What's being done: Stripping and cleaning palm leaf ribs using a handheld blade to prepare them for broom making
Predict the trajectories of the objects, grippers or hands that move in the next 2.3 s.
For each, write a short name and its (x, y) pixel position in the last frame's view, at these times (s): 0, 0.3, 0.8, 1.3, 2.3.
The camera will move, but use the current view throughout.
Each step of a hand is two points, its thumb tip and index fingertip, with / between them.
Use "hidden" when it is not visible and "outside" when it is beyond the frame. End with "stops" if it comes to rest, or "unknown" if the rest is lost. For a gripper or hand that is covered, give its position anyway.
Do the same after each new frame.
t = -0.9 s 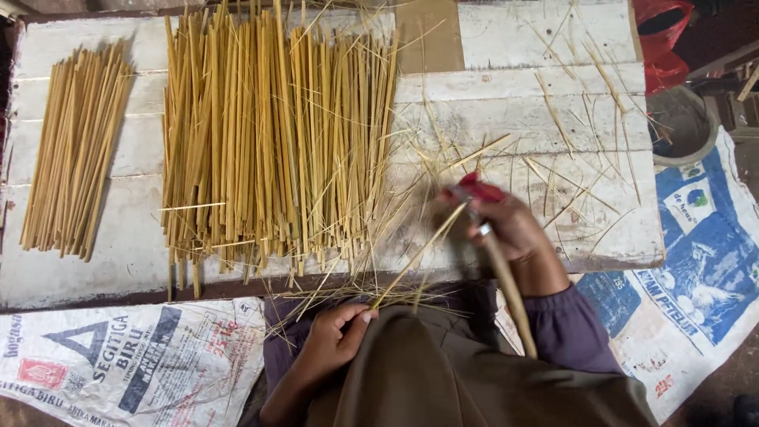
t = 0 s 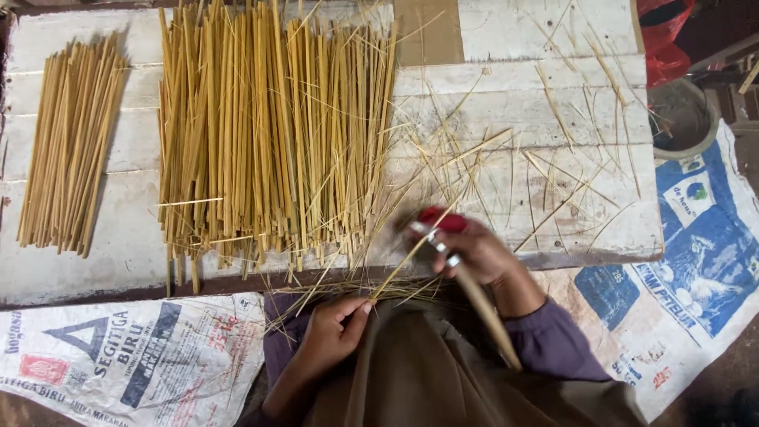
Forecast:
knife with wooden handle: (472, 288) (435, 312) (424, 316) (425, 326) (463, 292)
right hand: (438, 239)/(418, 216) (403, 276)/(383, 248) (394, 283)/(378, 268) (384, 291)/(371, 284) (433, 236)/(416, 213)

